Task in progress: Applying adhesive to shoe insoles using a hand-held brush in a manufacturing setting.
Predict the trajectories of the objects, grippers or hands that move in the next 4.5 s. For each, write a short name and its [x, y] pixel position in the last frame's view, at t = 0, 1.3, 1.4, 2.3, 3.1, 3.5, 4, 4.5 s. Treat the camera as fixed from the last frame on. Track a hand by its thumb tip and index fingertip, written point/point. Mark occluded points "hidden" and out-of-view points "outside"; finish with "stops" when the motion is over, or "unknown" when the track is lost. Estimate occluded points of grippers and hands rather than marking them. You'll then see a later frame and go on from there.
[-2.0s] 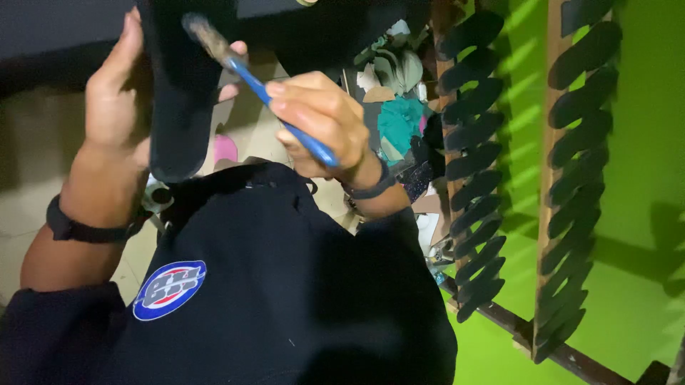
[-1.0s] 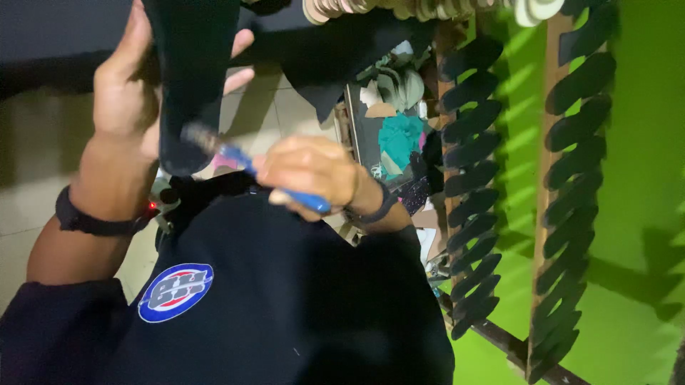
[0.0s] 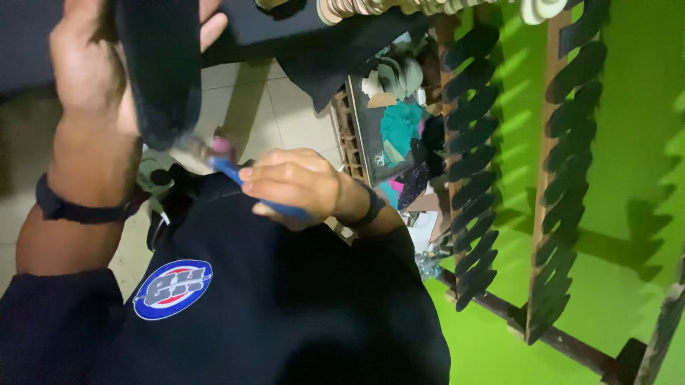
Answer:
blue-handled glue brush: [242, 179] [197, 165] [194, 135] [221, 157] [234, 156] [245, 128] [241, 143] [251, 113]
black insole: [161, 37] [81, 18] [58, 21] [126, 30] [151, 55] [163, 58] [156, 49] [147, 40]
right hand: [253, 205]/[255, 184] [222, 193]/[216, 173] [231, 177]/[234, 149] [260, 188]/[254, 157] [277, 165]/[263, 144] [298, 141]/[281, 120] [288, 135]/[271, 116] [300, 108]/[279, 91]

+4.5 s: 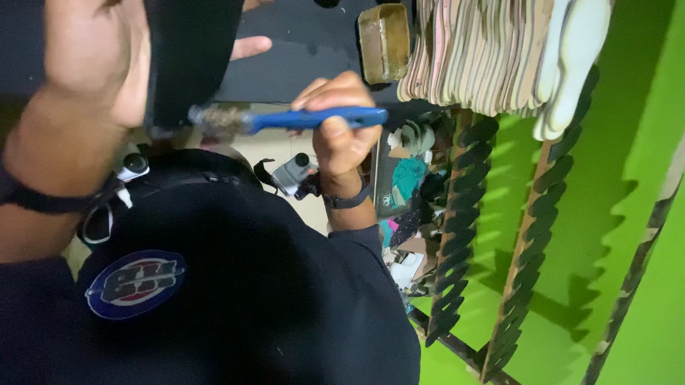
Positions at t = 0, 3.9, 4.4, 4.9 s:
blue-handled glue brush: [289, 119] [355, 90] [318, 72] hidden
black insole: [193, 32] hidden [210, 77] [255, 98]
right hand: [336, 124]/[317, 106] [351, 88]/[360, 77] [309, 100]/[322, 77] [276, 198]/[302, 182]

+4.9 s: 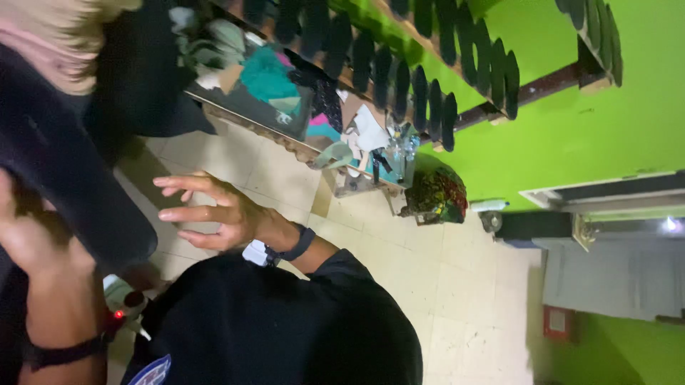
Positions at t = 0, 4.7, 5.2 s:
left hand: outside/[36, 138] outside unknown
right hand: [181, 231]/[168, 211] [186, 156]/[182, 148] [33, 143]/[22, 129]

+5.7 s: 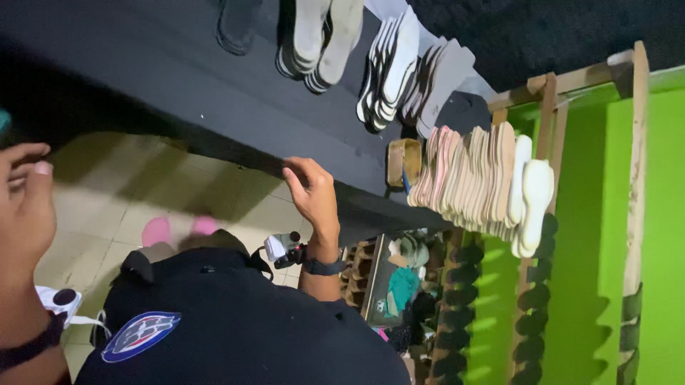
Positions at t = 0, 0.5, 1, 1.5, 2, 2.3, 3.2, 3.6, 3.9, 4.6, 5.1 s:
blue-handled glue brush: [405, 178] [405, 178] [405, 178] [405, 178] [405, 178] [405, 178] [405, 178] [405, 178] [394, 158] [460, 168] [444, 173]
black insole: [240, 16] [240, 16] [240, 16] [258, 6] [260, 9] [255, 9] [331, 132] [327, 139] [363, 136] [365, 148] [365, 145]
left hand: [44, 167]/[43, 153] [17, 146]/[25, 136] unknown
right hand: [286, 170]/[286, 161] [274, 142]/[274, 129] [270, 101]/[276, 91] [263, 79]/[294, 72] [268, 81]/[300, 73] [272, 71]/[301, 67] [289, 201]/[309, 168] [338, 183]/[353, 159] [366, 170]/[372, 161] [401, 198]/[404, 183] [388, 203]/[385, 186]

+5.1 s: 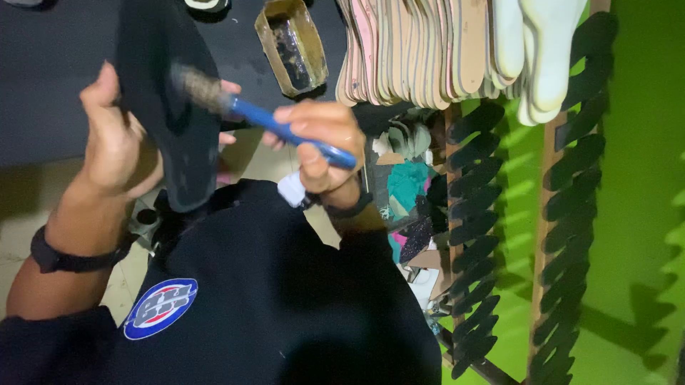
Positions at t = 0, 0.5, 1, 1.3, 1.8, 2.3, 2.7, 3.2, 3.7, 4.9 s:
blue-handled glue brush: [262, 119] [223, 164] [262, 95] [292, 139] [299, 102] [296, 147] [266, 131] [365, 118] [251, 159] [230, 176]
black insole: [171, 96] [158, 86] [177, 88] [178, 85] [158, 84] [160, 77] [141, 69] [182, 79] [170, 85] [159, 90]
left hand: [90, 62]/[203, 69] [72, 48]/[192, 55] [106, 53]/[205, 77] [110, 47]/[214, 55] [65, 57]/[173, 59] [75, 36]/[199, 31] [39, 40]/[155, 32] [108, 58]/[215, 43] [96, 57]/[193, 49] [69, 56]/[172, 15]
right hand: [310, 152]/[300, 125] [247, 201]/[241, 180] [232, 144]/[246, 123] [281, 170]/[273, 149] [248, 132]/[245, 122] [275, 177]/[273, 155] [232, 168]/[240, 147] [320, 143]/[317, 111] [236, 194]/[234, 169] [266, 196]/[262, 174]

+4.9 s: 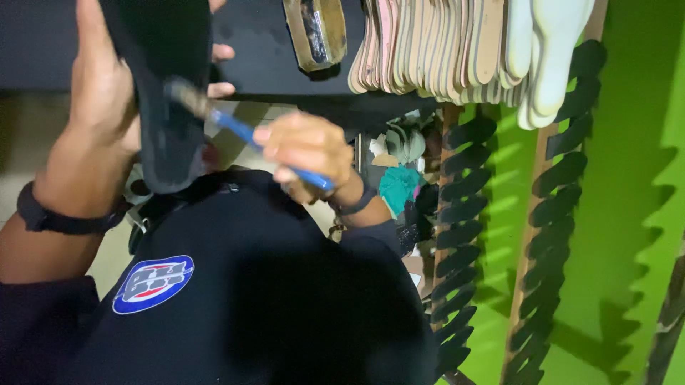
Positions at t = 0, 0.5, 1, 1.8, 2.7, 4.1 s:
blue-handled glue brush: [248, 135] [225, 173] [223, 186] [203, 97] [199, 178] [242, 155]
black insole: [166, 64] [137, 69] [133, 77] [133, 72] [103, 71] [177, 63]
left hand: [77, 17]/outside [38, 34]/[141, 30] [30, 45]/[137, 36] [16, 25]/[160, 19] [52, 39]/[136, 26] [96, 11]/[157, 57]
right hand: [271, 179]/[267, 156] [245, 212]/[239, 185] [241, 219]/[237, 199] [234, 155]/[239, 123] [225, 222]/[219, 197] [271, 179]/[263, 150]

